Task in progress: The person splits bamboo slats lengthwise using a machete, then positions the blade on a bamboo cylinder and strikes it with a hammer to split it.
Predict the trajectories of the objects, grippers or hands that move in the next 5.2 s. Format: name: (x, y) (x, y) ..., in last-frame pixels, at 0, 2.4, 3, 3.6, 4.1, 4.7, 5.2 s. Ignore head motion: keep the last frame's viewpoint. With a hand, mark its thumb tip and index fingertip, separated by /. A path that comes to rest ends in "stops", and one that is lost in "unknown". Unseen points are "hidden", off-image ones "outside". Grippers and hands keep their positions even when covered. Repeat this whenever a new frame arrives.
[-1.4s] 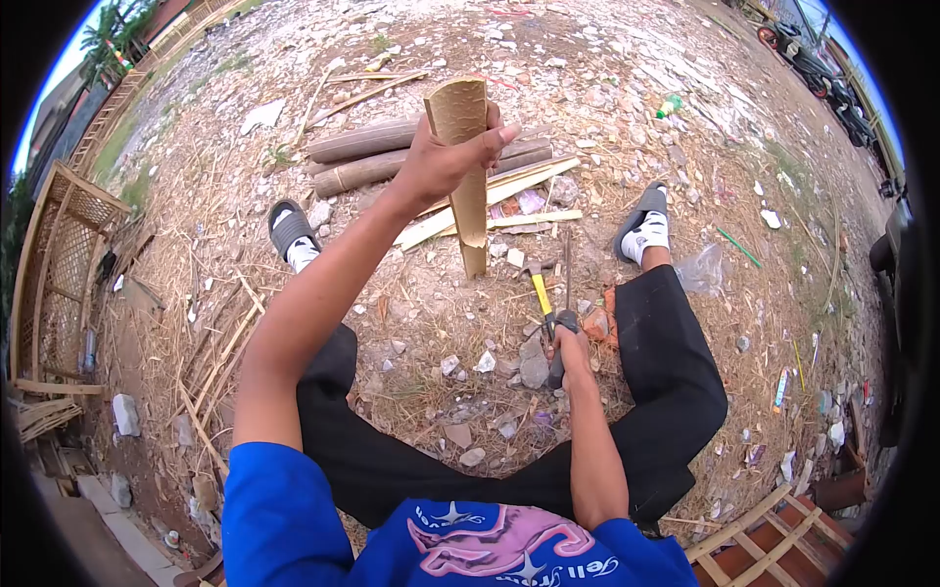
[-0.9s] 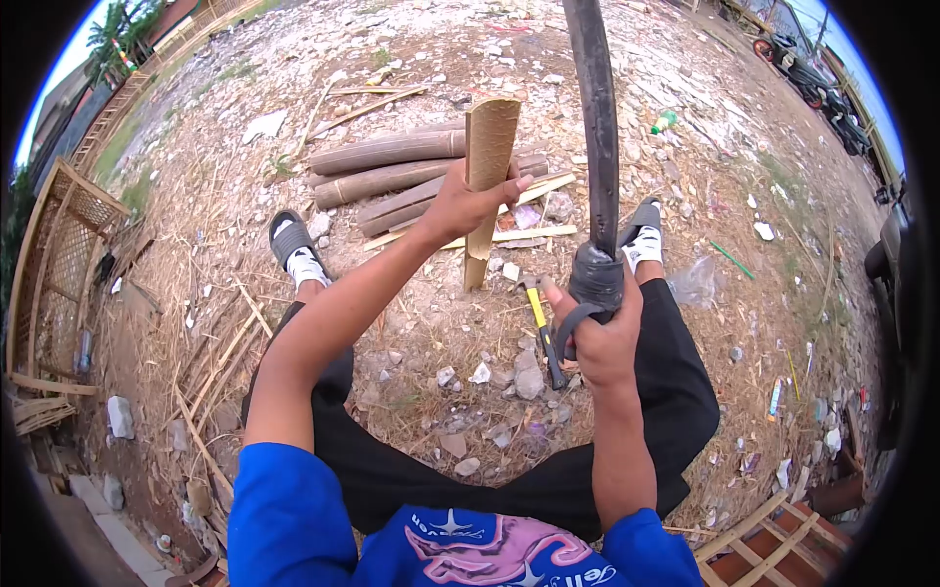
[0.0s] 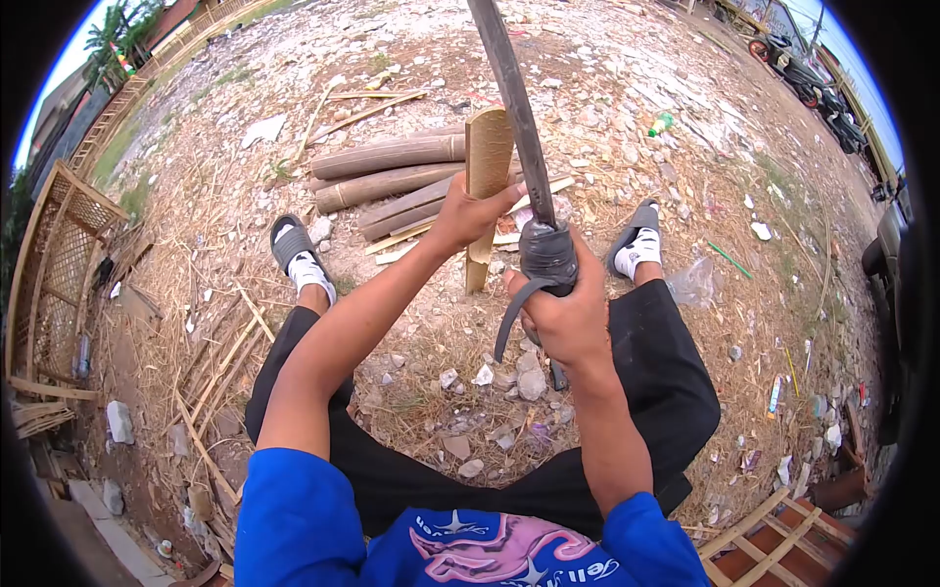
machete with black wrapped handle: (529, 154) (514, 150) (506, 171) (502, 185) (507, 183) (491, 184) (508, 185)
left hand: (523, 187)/(511, 195) (602, 3)/outside (570, 3)/(559, 18) (542, 48)/(536, 54) (551, 32)/(540, 37) (522, 34)/(505, 43) (405, 183)/(418, 162)
right hand: (511, 274)/(524, 249) (512, 262)/(517, 238) (512, 280)/(517, 254) (515, 298)/(520, 273) (517, 303)/(523, 280) (501, 296)/(508, 277) (516, 297)/(523, 279)

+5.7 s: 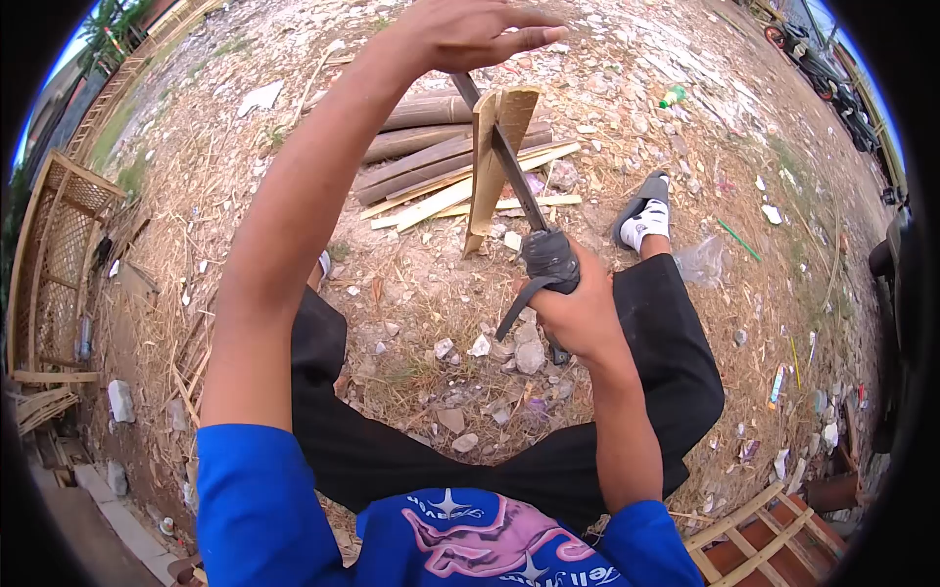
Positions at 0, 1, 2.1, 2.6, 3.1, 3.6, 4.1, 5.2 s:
machete with black wrapped handle: (507, 161) (507, 184) (499, 202) (496, 215) (481, 209) (470, 207) (485, 209) (498, 210)
wide pale bamboo slat: (491, 176) (491, 184) (504, 170) (503, 161) (483, 169) (466, 182) (478, 188) (501, 171)
left hand: outside (525, 53)/(532, 35) (528, 117)/(511, 105) (537, 83)/(530, 62) (503, 76)/(503, 57) (478, 72)/(484, 46) (504, 80)/(504, 43) (516, 97)/(521, 58)
right hand: (520, 282)/(530, 258) (522, 297)/(525, 279) (516, 292)/(518, 277) (500, 288)/(506, 271) (480, 276)/(490, 258) (466, 263)/(478, 247) (485, 279)/(490, 261) (506, 284)/(508, 271)

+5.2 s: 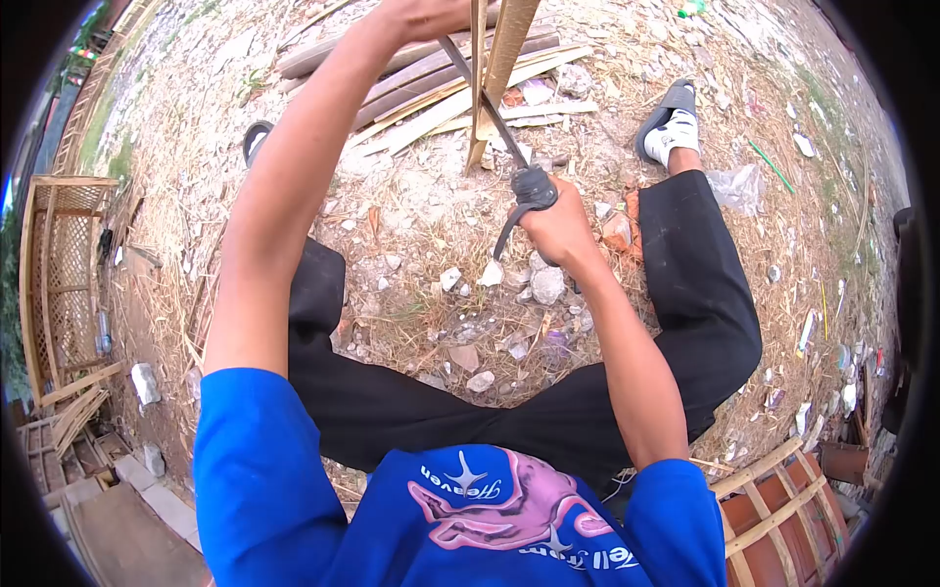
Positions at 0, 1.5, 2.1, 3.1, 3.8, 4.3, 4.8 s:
machete with black wrapped handle: (495, 117) (442, 155) (469, 145) (457, 145) (452, 142) (431, 132) (457, 130)
wide pale bamboo slat: (493, 70) (474, 81) (505, 67) (467, 42) (439, 70) (441, 82) (439, 87)
left hand: outside (426, 242)/(413, 214) (461, 231)/(444, 206) outside outside outside outside
right hand: (512, 206)/(514, 190) (411, 22)/(420, 2) outside (429, 223)/(449, 205) (451, 208)/(456, 189) (397, 208)/(417, 193) (476, 220)/(478, 201)

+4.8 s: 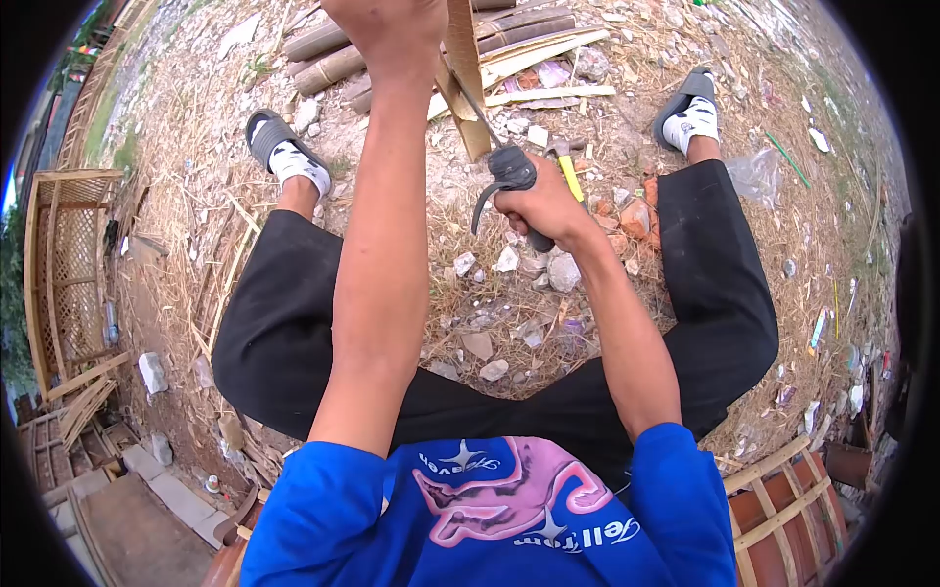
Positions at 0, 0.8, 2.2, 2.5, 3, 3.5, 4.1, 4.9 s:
machete with black wrapped handle: (474, 109) (493, 100) (500, 173) (493, 171) (452, 152) (484, 140) (502, 149) (495, 125)
wide pale bamboo slat: (460, 59) (462, 65) (478, 106) (457, 110) (377, 88) (469, 55) (495, 61) (478, 29)
left hand: outside outside (346, 43)/outside (488, 82)/(510, 49) (440, 50)/(453, 23) (507, 1)/(508, 2) (539, 26)/(558, 38) outside
right hand: (495, 202)/(496, 183) (538, 181)/(531, 168) (507, 272)/(515, 256) (501, 270)/(506, 251) (476, 231)/(486, 218) (479, 228)/(484, 212) (491, 240)/(496, 223) (496, 213)/(502, 197)

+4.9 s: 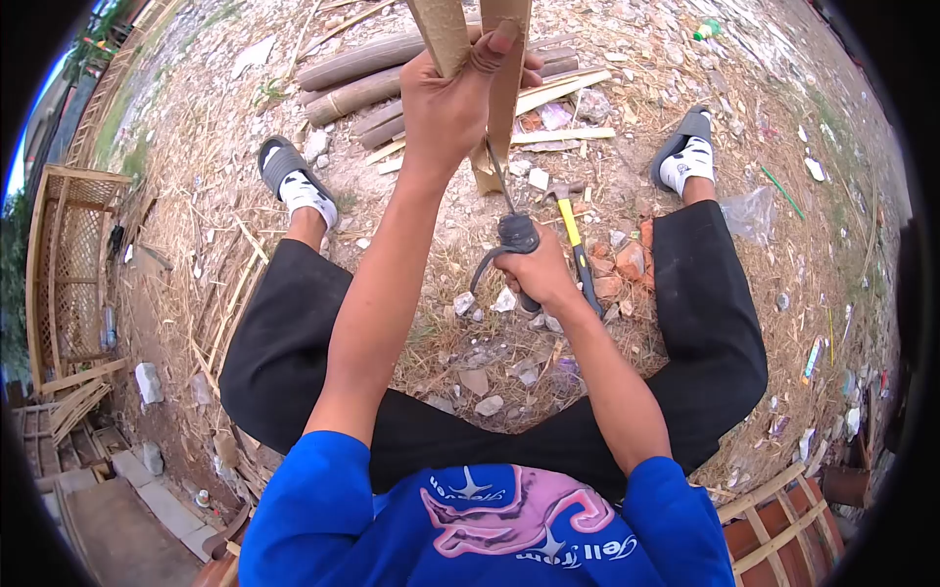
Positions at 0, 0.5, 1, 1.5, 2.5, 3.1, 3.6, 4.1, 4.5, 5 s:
machete with black wrapped handle: (498, 173) (500, 186) (495, 180) (507, 208) (539, 243) (535, 255) (526, 256) stops
wide pale bamboo slat: (485, 88) (493, 110) (470, 101) (468, 103) (484, 85) (494, 125) (499, 134) (503, 134) (502, 136) (499, 141)
bundle of narrow bamboo strips: (523, 103) (523, 103) (523, 103) (523, 103) (523, 103) (523, 103) (523, 103) (523, 103) (508, 102) (504, 106)
left hand: (511, 41)/(524, 37) (504, 40)/(523, 38) (462, 8)/(485, 27) outside/(462, 5) (568, 101)/(573, 51) (461, 173)/(454, 115) (460, 162)/(457, 124) (464, 162)/(454, 116) (460, 154)/(458, 115) (466, 165)/(457, 122)
right hand: (496, 258)/(502, 243) (485, 258)/(492, 250) (499, 247)/(506, 240) (533, 274)/(538, 263) (569, 318)/(580, 297) (597, 307)/(603, 277) (589, 305)/(587, 267) (590, 298)/(587, 261) stops

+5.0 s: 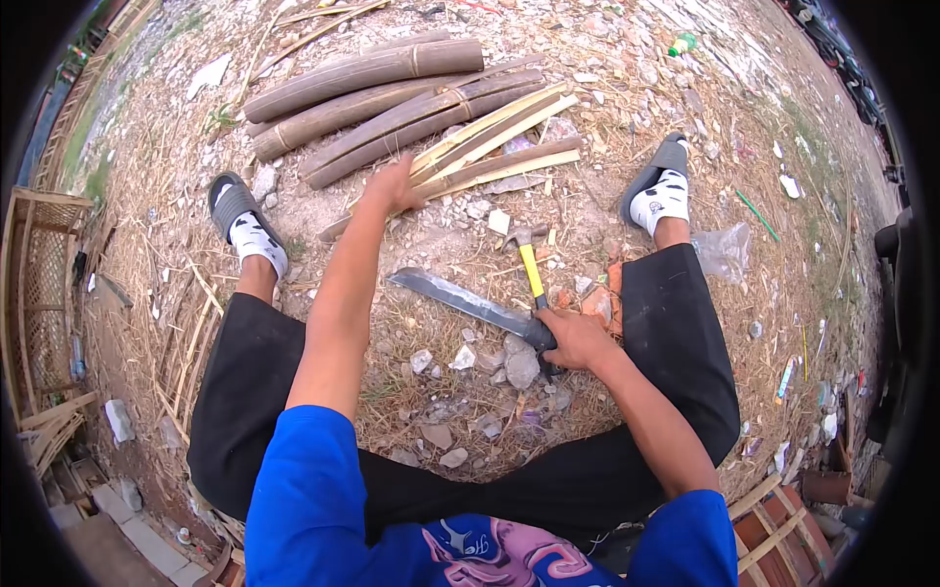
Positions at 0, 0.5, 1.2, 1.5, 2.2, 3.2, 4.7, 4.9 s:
bundle of narrow bamboo strips: (460, 153) (481, 152) (522, 94) (520, 91) (597, 87) (581, 130) stops
split brown bamboo section: (419, 120) (419, 120) (419, 120) (419, 120) (419, 120) (419, 120) (452, 183) (444, 185)
left hand: (420, 209)/(410, 160) (432, 213)/(422, 161) (556, 110)/(517, 66) (473, 101)/(456, 90) (388, 172)/(383, 171) (253, 226)/(254, 206) (362, 264)/(344, 219) (360, 265)/(345, 221)
right hand: (548, 357)/(543, 317) (528, 319)/(541, 283) (491, 148)/(502, 119) (485, 126)/(502, 97) (557, 103)/(577, 79) (585, 185)/(614, 155) (597, 150)/(612, 139) (564, 126)/(571, 115)

